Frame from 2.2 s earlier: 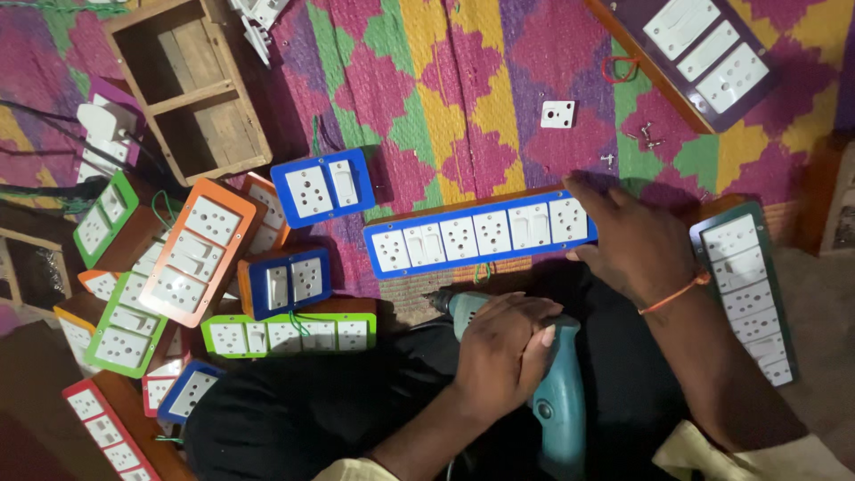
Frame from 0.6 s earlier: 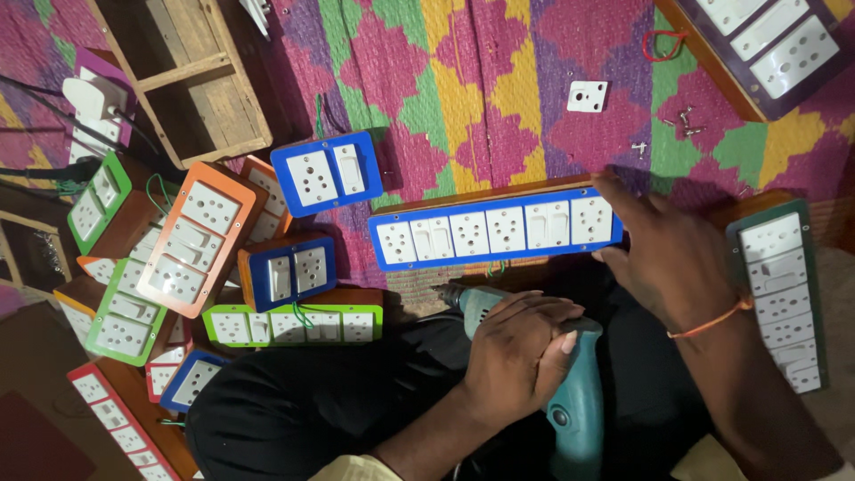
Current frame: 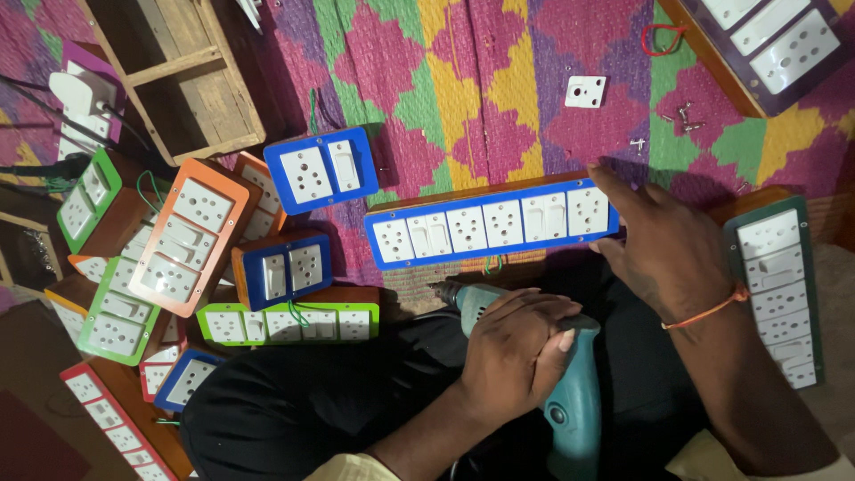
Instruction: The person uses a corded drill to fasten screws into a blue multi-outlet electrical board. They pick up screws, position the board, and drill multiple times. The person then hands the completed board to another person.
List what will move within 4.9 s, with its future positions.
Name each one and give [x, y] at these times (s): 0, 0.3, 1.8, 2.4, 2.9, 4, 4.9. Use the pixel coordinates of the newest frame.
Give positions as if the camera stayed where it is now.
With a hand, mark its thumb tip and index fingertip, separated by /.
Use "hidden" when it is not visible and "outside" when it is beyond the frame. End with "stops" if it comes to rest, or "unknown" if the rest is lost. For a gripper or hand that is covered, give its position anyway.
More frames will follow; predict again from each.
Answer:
teal corded drill: [554, 355] [554, 357] [549, 351] [548, 352] [552, 349] [550, 323] [550, 323]
left hand: [570, 333]/[567, 317] [568, 333]/[563, 320] [561, 329]/[556, 314] [563, 329]/[557, 316] [565, 331]/[548, 330] [392, 265]/[390, 270] [392, 268]/[389, 271]
right hand: [598, 251]/[602, 166] [597, 252]/[599, 169] [592, 243]/[595, 163] [592, 242]/[588, 162] [598, 240]/[599, 161] [629, 247]/[619, 195] [621, 248]/[619, 200]

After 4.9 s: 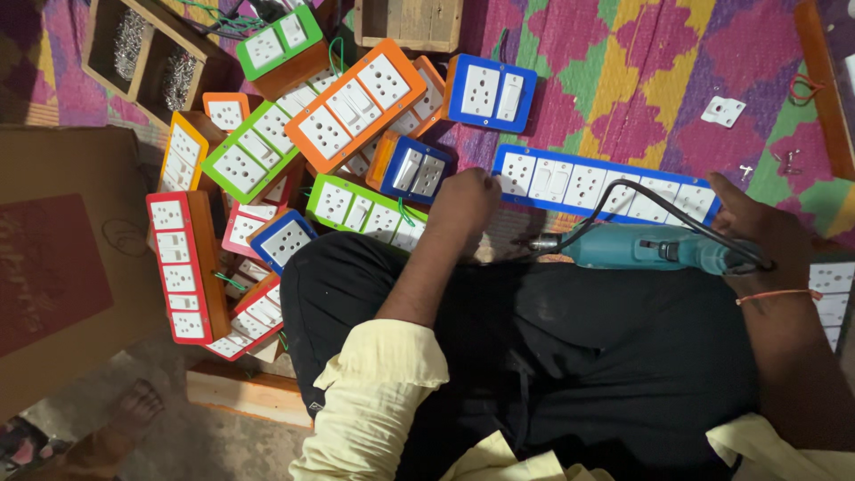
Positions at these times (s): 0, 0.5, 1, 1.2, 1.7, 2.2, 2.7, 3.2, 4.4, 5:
teal corded drill: [644, 249] [644, 249] [644, 249] [644, 249] [644, 249] [644, 249] [644, 249] [644, 249] [661, 234] [658, 234]
left hand: [497, 178]/[485, 186] [495, 166]/[481, 175] [500, 175]/[482, 173] [509, 178]/[489, 176] [524, 190]/[510, 187] [522, 191]/[511, 196] [524, 201]/[515, 194] [525, 199]/[521, 196] [527, 179]/[511, 181] [525, 181]/[511, 177]
right hand: [707, 215]/[718, 171] [708, 230]/[719, 188] [716, 200]/[728, 190] [737, 190]/[748, 177] [723, 211]/[738, 174] [722, 209]/[724, 167] [716, 209]/[727, 165] [728, 202]/[732, 169] [735, 203]/[733, 167] [727, 206]/[725, 166]

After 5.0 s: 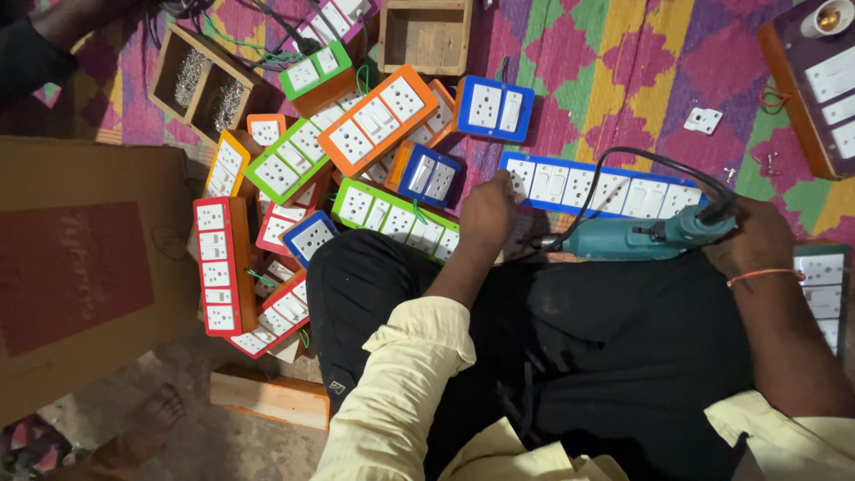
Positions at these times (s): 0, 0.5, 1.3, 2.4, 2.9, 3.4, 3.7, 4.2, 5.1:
teal corded drill: [639, 238] [642, 233] [647, 232] [545, 294] [522, 330] [553, 341] stops
left hand: [521, 192]/[508, 189] [513, 187]/[507, 189] [503, 168]/[495, 167] [488, 163]/[473, 162] [505, 169]/[489, 165] [582, 196]/[568, 173] [632, 212]/[652, 127] [636, 169]/[658, 123] [640, 188]/[667, 122]
right hand: [700, 216]/[697, 183] [691, 210]/[694, 179] [733, 215]/[736, 195] [574, 339]/[559, 278] [550, 383]/[544, 307] [648, 324]/[653, 278] [710, 222]/[730, 198] [686, 202]/[708, 135] [690, 181]/[722, 129]

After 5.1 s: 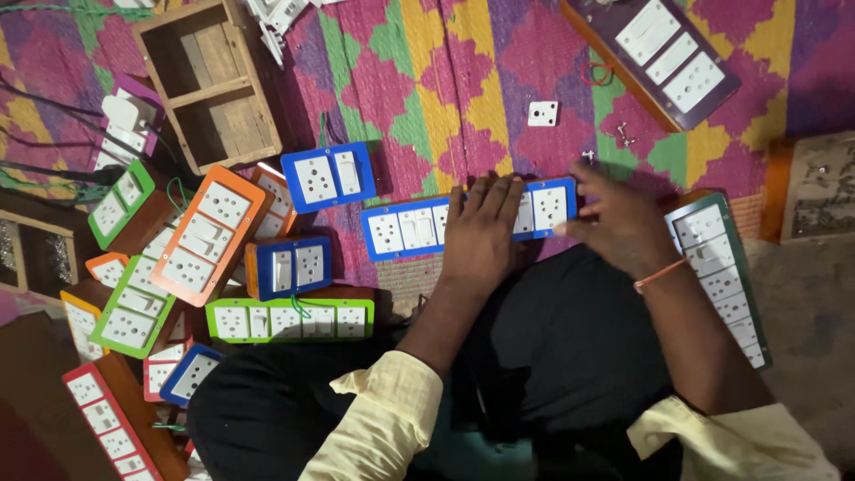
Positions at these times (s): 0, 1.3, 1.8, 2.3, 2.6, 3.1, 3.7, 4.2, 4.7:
small silver screw: [586, 156] [553, 184] [553, 180] [549, 187] [554, 184] [547, 186] [544, 184] [546, 181] [552, 176]
left hand: [517, 246]/[517, 180] [520, 237]/[516, 181] [509, 227]/[515, 180] [510, 223]/[516, 182] [510, 236]/[517, 185] [509, 227]/[516, 183] [505, 220]/[513, 182] [506, 219]/[514, 178] [514, 230]/[519, 178]
right hand: [559, 230]/[575, 165] [559, 183]/[558, 181] [552, 182]/[549, 173] [546, 187]/[551, 182] [552, 185]/[554, 178] [541, 193]/[546, 185] [543, 187]/[548, 180] [546, 184]/[553, 179] [552, 185]/[552, 171]

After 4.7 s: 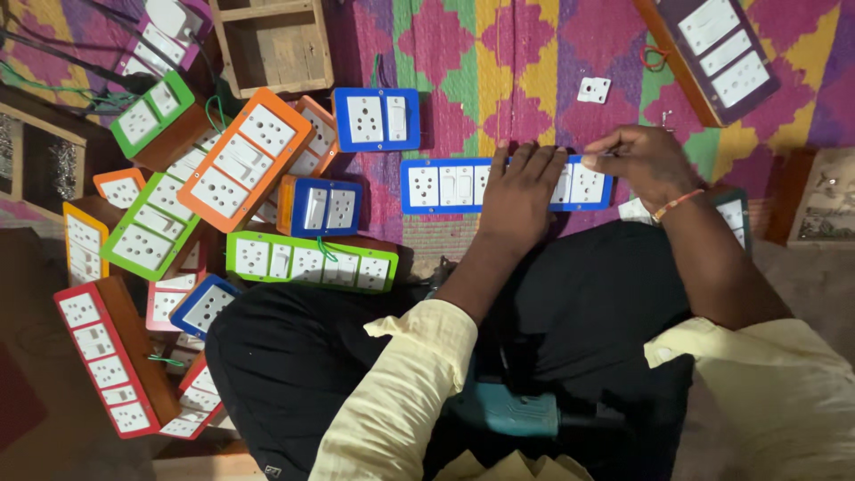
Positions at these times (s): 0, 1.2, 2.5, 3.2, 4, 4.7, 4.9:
teal corded drill: [494, 406] [481, 379] [774, 190] [770, 164] [777, 158] [790, 146] [789, 145]
left hand: [546, 202]/[561, 149] [563, 212]/[581, 146] [554, 191]/[599, 145] [563, 182]/[600, 145] [562, 195]/[603, 143] [575, 166]/[607, 139] [573, 166]/[607, 139]
right hand: [587, 162]/[588, 150] [532, 403]/[508, 351] [778, 267]/[792, 259] [773, 227]/[787, 224] [792, 226]/[795, 218] [806, 202]/[818, 204] [806, 201]/[820, 198]

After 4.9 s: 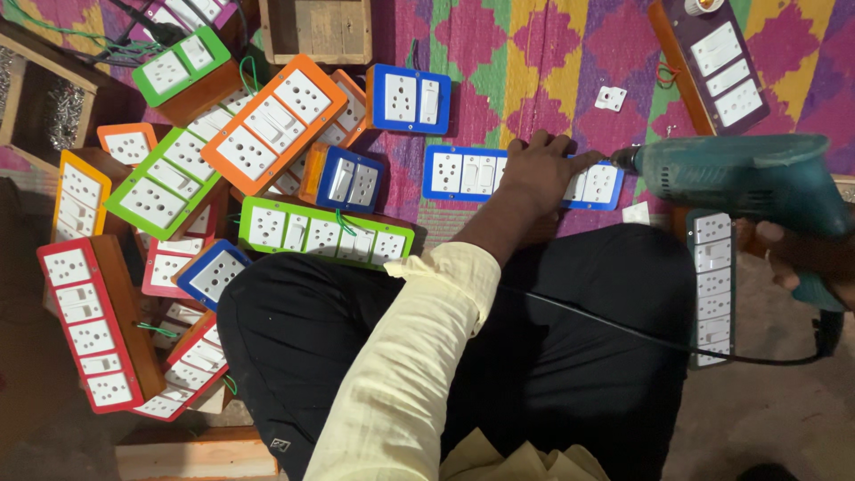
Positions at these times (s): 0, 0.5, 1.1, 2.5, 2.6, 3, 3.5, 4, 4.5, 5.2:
teal corded drill: [741, 178] [732, 177] [734, 164] [607, 246] [585, 237] [538, 215] [540, 206] [551, 202] [551, 197] [523, 198]
left hand: [568, 174]/[600, 154] [565, 182]/[599, 151] [553, 207]/[579, 151] [459, 178]/[448, 129] [459, 179]/[449, 130] [455, 171]/[442, 123] [456, 170]/[441, 124] [457, 165]/[445, 122] [457, 162]/[445, 120] [452, 157]/[444, 117]
right hand: [751, 226]/[759, 226] [729, 236]/[734, 232] [741, 218]/[758, 229] [626, 307]/[645, 314] [605, 300]/[624, 305] [553, 271]/[571, 262] [564, 265]/[571, 243] [574, 262]/[588, 260] [574, 255]/[586, 257] [543, 257]/[549, 246]

